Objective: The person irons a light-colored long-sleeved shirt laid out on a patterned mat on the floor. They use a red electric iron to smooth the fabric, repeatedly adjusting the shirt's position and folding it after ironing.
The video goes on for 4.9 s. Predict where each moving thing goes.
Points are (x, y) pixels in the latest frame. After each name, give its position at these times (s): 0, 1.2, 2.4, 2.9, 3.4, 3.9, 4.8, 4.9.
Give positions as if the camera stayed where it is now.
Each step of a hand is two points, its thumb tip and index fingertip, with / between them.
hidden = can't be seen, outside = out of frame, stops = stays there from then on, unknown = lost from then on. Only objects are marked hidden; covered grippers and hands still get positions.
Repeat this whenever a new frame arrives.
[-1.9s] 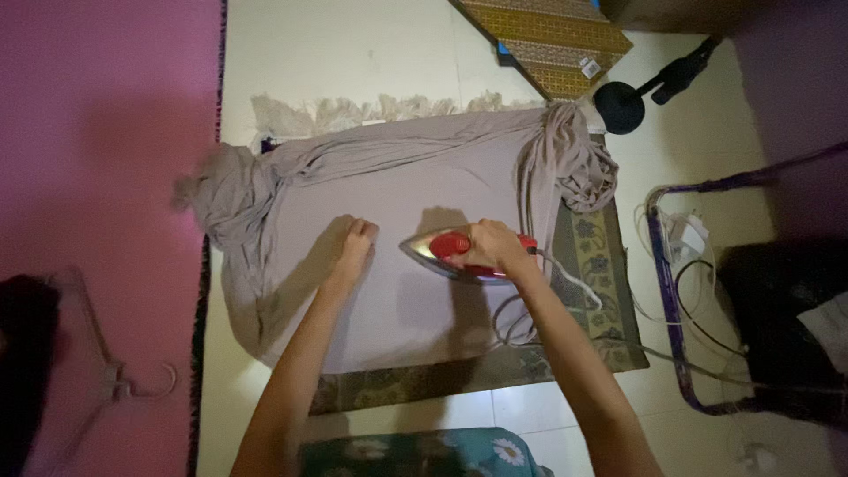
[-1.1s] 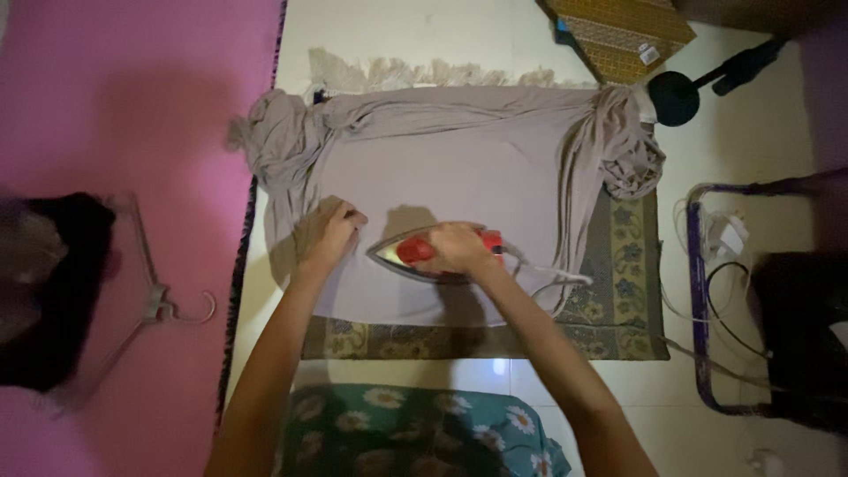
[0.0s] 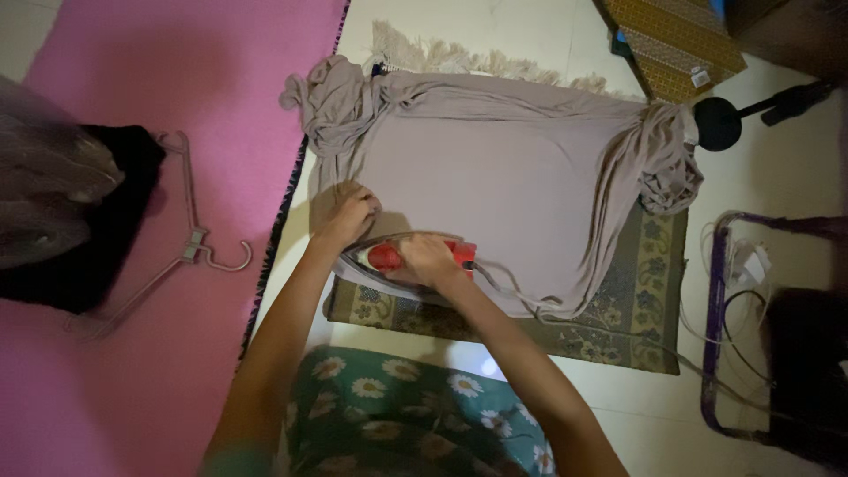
red electric iron: (411, 262) (647, 280) (638, 298) (679, 300) stops
left hand: (368, 220)/(376, 213) (625, 310)/(621, 306) (631, 332)/(639, 316) (566, 260)/(570, 252) (425, 160)/(428, 155) (434, 166)/(435, 160) (404, 212)/(414, 191) (403, 217)/(415, 197)
right hand: (389, 278)/(407, 258) (663, 304)/(668, 302) (637, 325)/(656, 324) (552, 288)/(554, 283) (555, 191)/(556, 177) (537, 185)/(536, 177) (554, 255)/(553, 231) (554, 257)/(553, 235)

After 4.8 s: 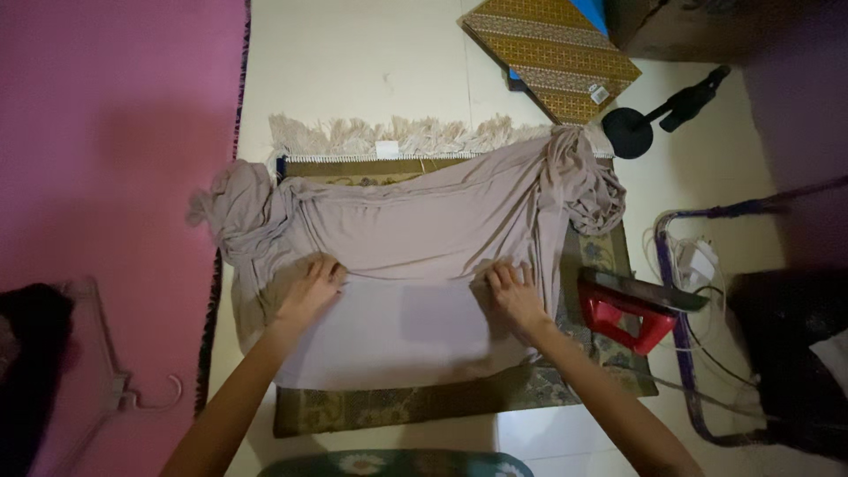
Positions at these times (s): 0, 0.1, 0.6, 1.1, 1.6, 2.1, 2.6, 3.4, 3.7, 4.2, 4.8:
light grey-beige shirt: (411, 272) (413, 275) (412, 280) (411, 283) (406, 286) (416, 286) (416, 257) (415, 249) (406, 259) (408, 250) (418, 236)
left hand: (336, 291)/(342, 268) (336, 297)/(344, 273) (331, 293)/(331, 282) (345, 291)/(339, 285) (335, 343)/(338, 330) (367, 239)/(361, 235) (350, 190)/(346, 191) (422, 227)/(417, 204) (452, 254)/(449, 230) (516, 182)/(518, 180) (512, 160)/(515, 153)
right hand: (499, 294)/(492, 271) (500, 296)/(493, 275) (508, 314)/(489, 290) (483, 302)/(480, 288) (515, 345)/(497, 333) (489, 250)/(489, 243) (488, 191)/(489, 178) (501, 199)/(501, 191) (506, 258)/(516, 240) (477, 254)/(495, 235) (493, 246)/(523, 240)

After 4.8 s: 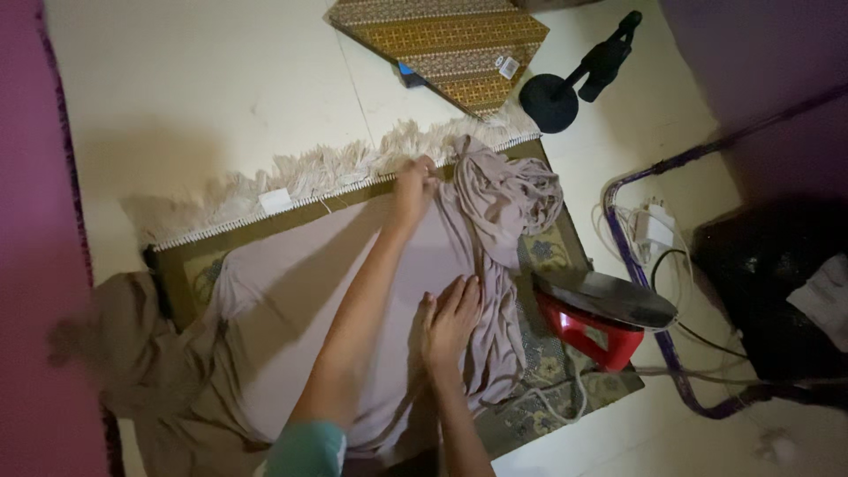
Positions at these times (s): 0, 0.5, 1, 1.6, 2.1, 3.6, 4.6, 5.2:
red electric iron: (596, 315) (596, 315) (596, 315) (596, 315) (596, 315) (579, 330) (392, 324) (390, 306)
light grey-beige shirt: (331, 325) (327, 340) (354, 328) (330, 324) (337, 327) (309, 373) stops
left hand: (432, 183)/(433, 176) (393, 213)/(395, 196) (218, 274)/(211, 274) (183, 350)/(160, 309) (172, 302)/(170, 297) (577, 405)/(581, 372) (401, 372)/(397, 367) (485, 394)/(481, 379)
right hand: (432, 294)/(466, 278) (426, 302)/(463, 280) (229, 417)/(236, 373) (198, 414)/(197, 367) (205, 451)/(211, 405) (567, 371)/(589, 361) (392, 301)/(409, 283) (378, 281)/(399, 268)

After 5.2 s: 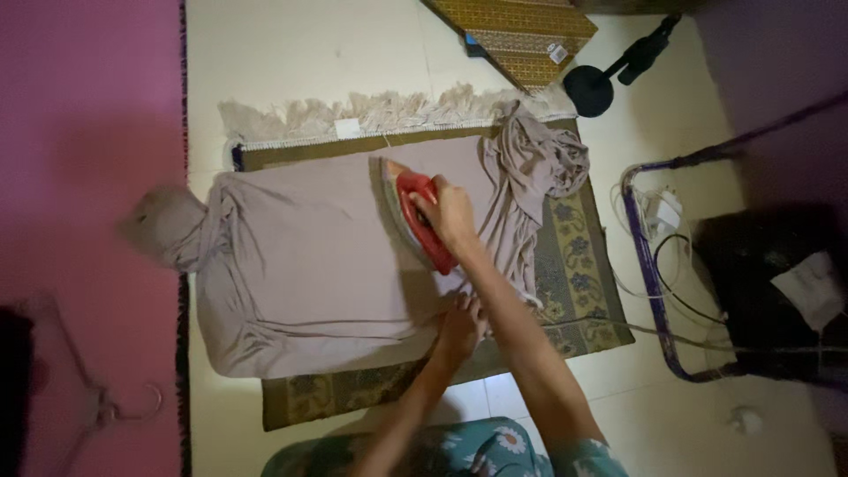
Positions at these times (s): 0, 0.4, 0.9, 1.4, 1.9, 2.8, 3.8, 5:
red electric iron: (420, 217) (446, 229) (452, 186) (452, 195) (451, 192) (393, 217) (365, 251) (331, 270)
light grey-beige shirt: (358, 254) (358, 254) (358, 254) (346, 236) (349, 236) (356, 238) (350, 236) (347, 234)
left hand: (485, 322)/(483, 310) (450, 321)/(456, 315) (408, 218)/(401, 191) (421, 141)/(420, 130) (424, 129)/(423, 127) (290, 265)/(266, 235) (221, 274)/(217, 272) (239, 288)/(224, 292)
right hand: (412, 196)/(430, 190) (441, 205)/(461, 203) (457, 160)/(476, 163) (458, 170)/(477, 181) (454, 175)/(469, 181) (389, 226)/(379, 200) (359, 265)/(361, 237) (326, 287)/(324, 255)

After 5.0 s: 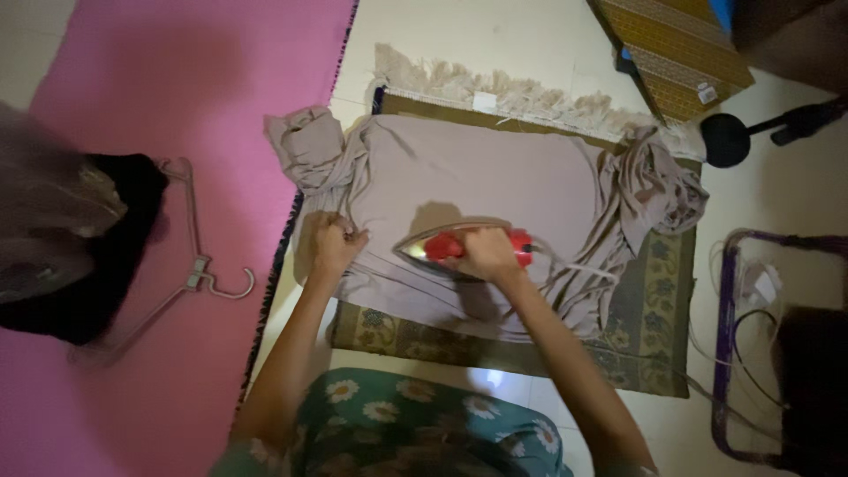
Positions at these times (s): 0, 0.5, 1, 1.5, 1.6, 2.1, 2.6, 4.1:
red electric iron: (464, 250) (544, 252) (472, 245) (434, 220) (432, 218) (441, 258) (432, 244) (467, 220)
left hand: (361, 233)/(348, 232) (362, 228)/(356, 227) (359, 227)/(358, 225) (358, 225)/(356, 227) (357, 225)/(356, 226) (355, 224)/(352, 226) (353, 223)/(352, 225) (381, 201)/(376, 173)
right hand: (445, 262)/(451, 233) (531, 260)/(537, 231) (452, 257)/(469, 242) (412, 216)/(427, 206) (412, 214)/(429, 204) (418, 270)/(439, 254) (407, 252)/(429, 238) (445, 215)/(463, 205)

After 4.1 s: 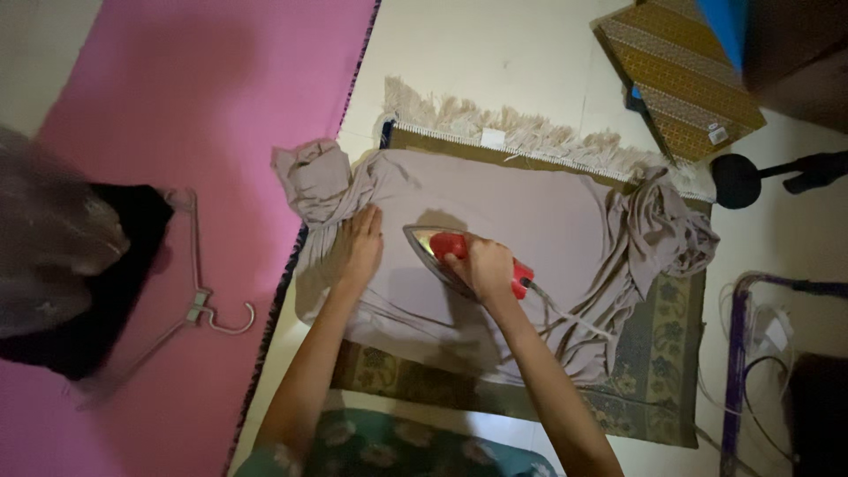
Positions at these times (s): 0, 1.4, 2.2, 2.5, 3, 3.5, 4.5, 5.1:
red electric iron: (468, 261) (518, 250) (486, 269) (430, 269) (448, 277) (521, 283) (427, 289) (475, 289)
left hand: (381, 236)/(377, 208) (425, 277)/(429, 255) (374, 261)/(373, 247) (347, 258)/(344, 249) (355, 266)/(352, 260) (346, 271)/(337, 267) (349, 266)/(342, 261) (374, 263)/(371, 258)
right hand: (446, 255)/(464, 245) (504, 238)/(524, 233) (467, 281)/(482, 258) (409, 281)/(429, 263) (429, 288)/(441, 265) (504, 297)/(512, 269) (405, 297)/(425, 279) (452, 299)/(468, 273)

